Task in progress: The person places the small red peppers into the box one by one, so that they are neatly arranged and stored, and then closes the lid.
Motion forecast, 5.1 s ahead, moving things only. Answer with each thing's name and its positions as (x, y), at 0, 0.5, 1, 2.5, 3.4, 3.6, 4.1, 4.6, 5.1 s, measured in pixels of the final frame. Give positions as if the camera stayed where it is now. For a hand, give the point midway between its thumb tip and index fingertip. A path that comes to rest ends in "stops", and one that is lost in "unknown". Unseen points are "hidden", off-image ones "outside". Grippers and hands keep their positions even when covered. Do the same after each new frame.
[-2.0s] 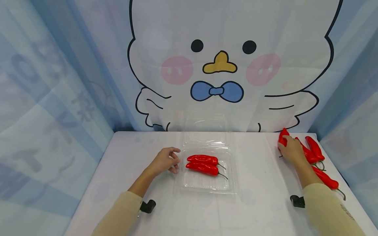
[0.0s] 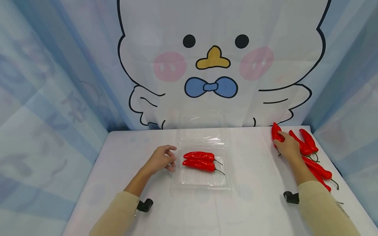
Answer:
red chili pepper: (276, 133) (276, 134) (276, 132) (253, 133) (231, 141) (226, 143) (215, 149) (208, 155) (204, 160)
right hand: (278, 137) (278, 137) (277, 135) (257, 139) (234, 146) (230, 149) (219, 153) (212, 157) (208, 160)

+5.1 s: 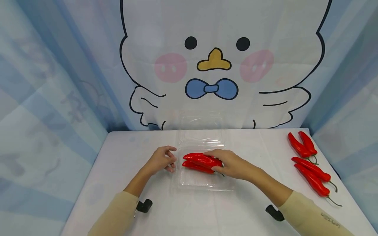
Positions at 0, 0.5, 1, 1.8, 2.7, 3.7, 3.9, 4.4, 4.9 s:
red chili pepper: (204, 161) (200, 165) (199, 168) (198, 172) stops
right hand: (209, 162) (205, 166) (205, 170) (203, 173) stops

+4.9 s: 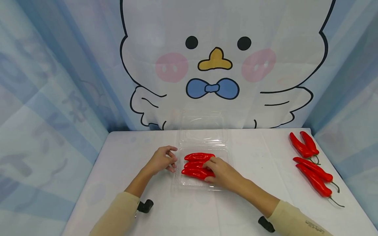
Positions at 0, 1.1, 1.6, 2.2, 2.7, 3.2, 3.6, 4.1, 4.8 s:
right hand: (205, 174) (231, 159) (252, 156) (274, 162) (290, 165) (304, 171) (307, 174) (307, 175) (305, 177)

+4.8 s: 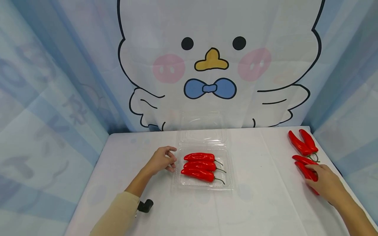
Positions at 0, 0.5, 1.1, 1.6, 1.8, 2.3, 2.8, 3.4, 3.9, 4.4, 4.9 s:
long red chili pepper: (311, 176) (310, 176) (308, 177) (307, 176) (305, 176) (300, 170) (285, 164) (267, 158) (256, 152) (245, 148) (233, 147)
right hand: (305, 175) (304, 175) (303, 178) (302, 178) (301, 177) (300, 173) (285, 166) (269, 162) (259, 156) (247, 153) (236, 152)

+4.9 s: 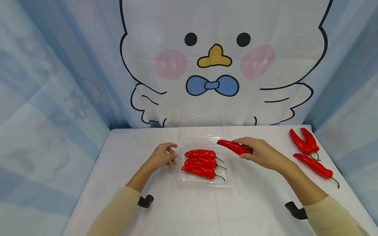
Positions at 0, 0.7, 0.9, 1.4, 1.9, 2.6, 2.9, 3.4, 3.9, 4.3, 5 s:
long red chili pepper: (237, 147) (219, 156) (214, 159) (206, 166) (202, 172) (199, 176) stops
right hand: (237, 150) (221, 159) (217, 161) (210, 167) (205, 172) (202, 177) stops

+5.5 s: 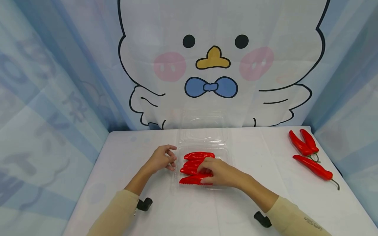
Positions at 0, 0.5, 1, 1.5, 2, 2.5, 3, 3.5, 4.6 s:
right hand: (201, 178) (208, 172) (220, 165) (235, 159) (256, 154) (278, 155) (297, 158) (311, 161) (314, 171)

